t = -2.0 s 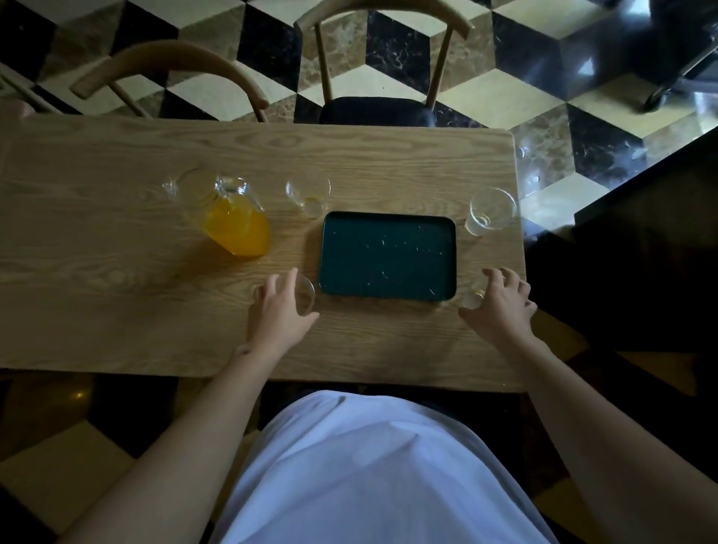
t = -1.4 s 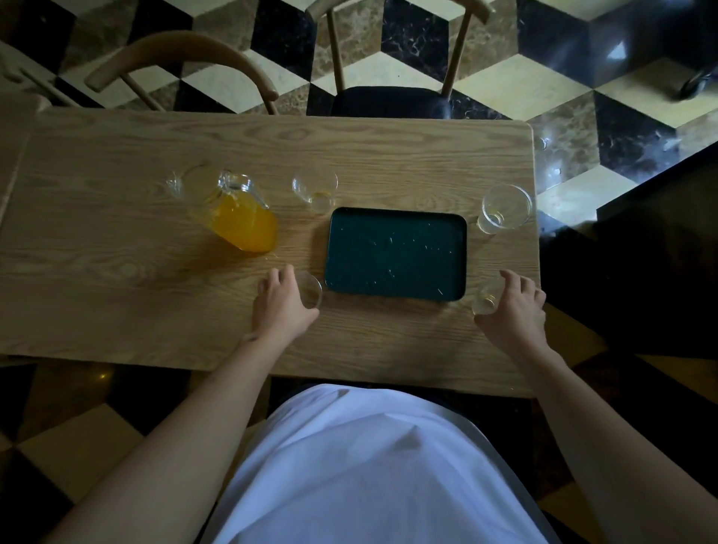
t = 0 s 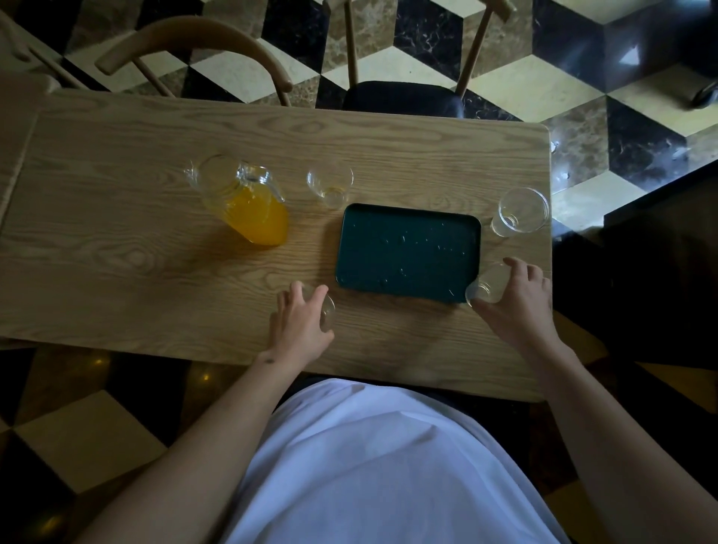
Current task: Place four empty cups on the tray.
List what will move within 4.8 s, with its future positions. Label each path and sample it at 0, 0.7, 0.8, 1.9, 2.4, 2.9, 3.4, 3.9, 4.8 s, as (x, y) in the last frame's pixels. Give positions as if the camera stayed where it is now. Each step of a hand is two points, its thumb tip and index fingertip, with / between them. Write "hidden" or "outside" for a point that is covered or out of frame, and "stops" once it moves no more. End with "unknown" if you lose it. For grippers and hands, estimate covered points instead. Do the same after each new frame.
clear plastic cup: (314, 307) (368, 258) (368, 259) (376, 265) stops
clear plastic cup: (491, 287) (440, 271) (440, 271) (442, 278) stops
clear plastic cup: (331, 182) (331, 182) (331, 182) (331, 182) (333, 188) (336, 189) (368, 192) (387, 215) (380, 209)
clear plastic cup: (519, 212) (519, 212) (519, 212) (519, 212) (516, 211) (499, 194) (449, 212) (450, 213) (454, 217)
left hand: (331, 329)/(323, 286) (383, 275)/(371, 229) (384, 277)/(371, 231) (351, 198)/(333, 154) (341, 208)/(326, 161) (355, 207)/(344, 173) (382, 208)/(375, 167) (399, 234)/(391, 200) (348, 239)/(336, 214)
right hand: (474, 295)/(509, 257) (424, 293)/(444, 244) (422, 295)/(444, 242) (487, 238)/(514, 209) (498, 235)/(519, 180) (484, 216)/(504, 166) (430, 240)/(446, 189) (424, 231)/(455, 183) (394, 226)/(407, 205)

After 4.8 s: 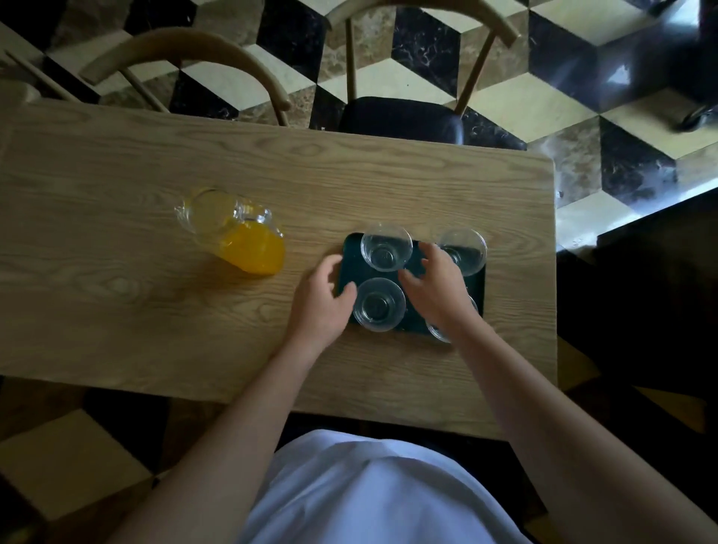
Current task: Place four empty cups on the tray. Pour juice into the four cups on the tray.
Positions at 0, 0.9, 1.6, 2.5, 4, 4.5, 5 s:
ribbed glass pitcher of orange juice: (236, 232) (236, 232) (236, 232) (236, 232) (276, 377) (545, 527) (616, 484)
left hand: (351, 281)/(339, 252) (372, 223)/(353, 215) (396, 323)/(381, 269) (140, 246)/(182, 229) (151, 307)/(254, 281) (390, 402)/(447, 369) (502, 333)/(557, 346)
right hand: (402, 268)/(414, 244) (390, 249)/(408, 231) (430, 329)/(463, 286) (265, 244)/(274, 218) (314, 365)/(311, 375) (607, 522)/(591, 526) (668, 458)/(655, 483)

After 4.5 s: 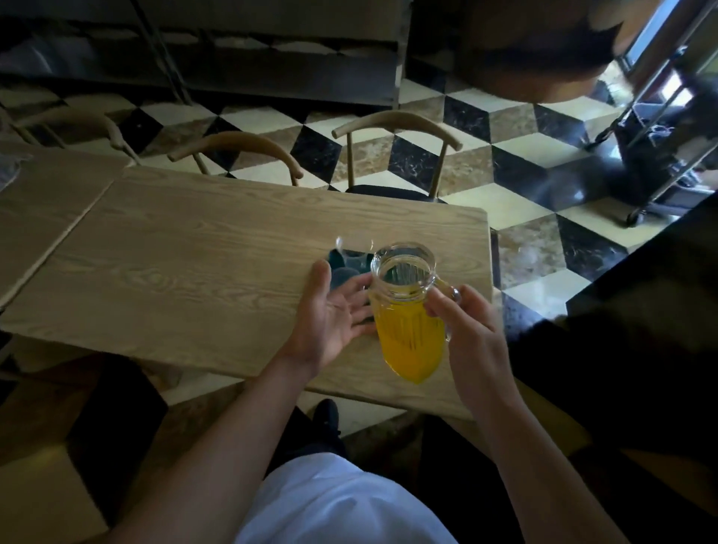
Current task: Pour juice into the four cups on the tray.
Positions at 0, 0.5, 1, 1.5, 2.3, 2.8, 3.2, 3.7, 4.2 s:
ribbed glass pitcher of orange juice: (407, 314) (471, 327) (458, 325) (457, 333) stops
left hand: (327, 263)/(375, 278) (404, 247)/(451, 273) (401, 257)/(438, 279) (387, 285)/(430, 296) (385, 293)/(423, 303) (385, 297)/(421, 304) (385, 298)/(420, 303) (388, 300)/(424, 309) (389, 299)/(427, 306)
right hand: (431, 290)/(427, 300) (494, 298)/(490, 318) (465, 300)/(475, 316) (445, 297)/(459, 312) (431, 293)/(450, 308) (431, 288)/(444, 301) (428, 290)/(443, 306) (436, 293)/(433, 297) (439, 289)/(428, 289)

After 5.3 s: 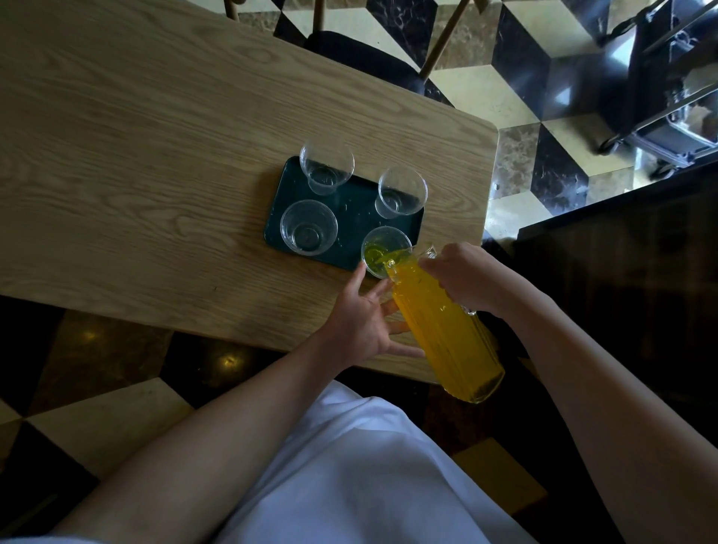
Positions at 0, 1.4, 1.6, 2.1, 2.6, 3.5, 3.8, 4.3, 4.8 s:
ribbed glass pitcher of orange juice: (445, 328) (451, 331) (452, 332) (441, 330) (459, 303) (468, 247) (467, 242) stops
left hand: (370, 261)/(413, 275) (376, 264)/(417, 281) (377, 265)/(419, 281) (377, 254)/(409, 273) (399, 222)/(420, 244) (401, 176)/(423, 199) (396, 176)/(421, 199) (393, 179)/(417, 204) (394, 181)/(417, 207)
right hand: (427, 261)/(443, 282) (452, 271)/(440, 262) (430, 258)/(443, 281) (434, 262)/(446, 287) (454, 233)/(468, 258) (449, 174)/(471, 200) (443, 168)/(465, 192) (439, 167)/(462, 186) (436, 168)/(460, 186)

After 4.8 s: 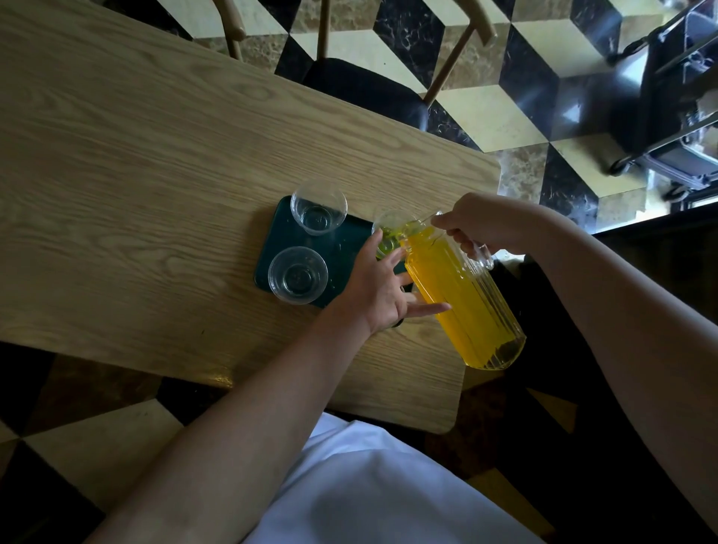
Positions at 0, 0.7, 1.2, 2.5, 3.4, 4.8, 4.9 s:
ribbed glass pitcher of orange juice: (462, 295) (463, 293) (465, 292) (469, 301) (438, 301) (375, 250) (375, 249)
left hand: (386, 231)/(411, 253) (388, 230)/(411, 253) (388, 227)/(411, 250) (391, 231)/(414, 253) (354, 224)/(392, 241) (285, 192)/(326, 211) (285, 193)/(327, 212)
right hand: (430, 220)/(454, 241) (429, 219)/(454, 240) (429, 216)/(453, 238) (435, 223)/(458, 244) (408, 211)/(432, 235) (330, 175)/(348, 187) (329, 174)/(348, 186)

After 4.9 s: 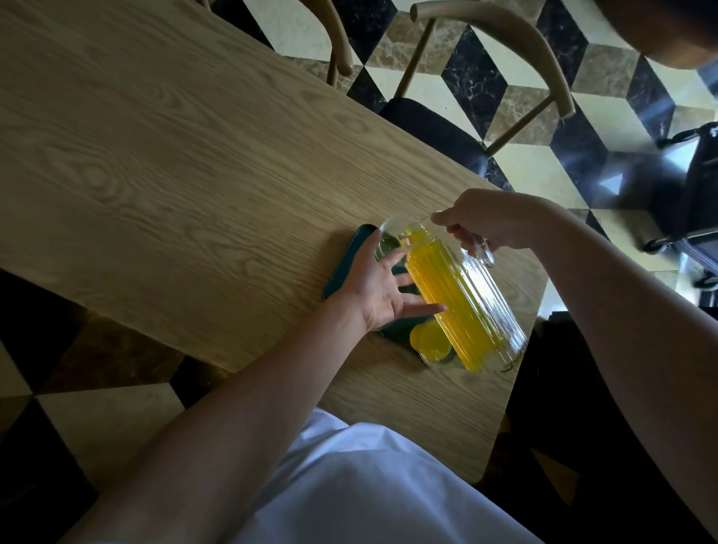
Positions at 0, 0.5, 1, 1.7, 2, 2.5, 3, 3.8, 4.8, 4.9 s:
ribbed glass pitcher of orange juice: (463, 297) (466, 297) (467, 301) (467, 301) (468, 302) (468, 300) (469, 305) (471, 341) (430, 396) (431, 397)
left hand: (386, 228)/(410, 250) (385, 232)/(413, 254) (392, 241)/(413, 259) (393, 242)/(413, 260) (392, 242)/(411, 263) (391, 239)/(411, 261) (393, 241)/(414, 265) (399, 266)/(422, 283) (362, 321)/(390, 328) (360, 321)/(390, 329)
right hand: (431, 220)/(451, 235) (431, 221)/(452, 235) (433, 226)/(452, 238) (431, 227)/(452, 242) (432, 229)/(452, 242) (432, 227)/(450, 240) (435, 231)/(453, 244) (445, 254)/(466, 277) (409, 313)/(425, 345) (407, 314)/(423, 344)

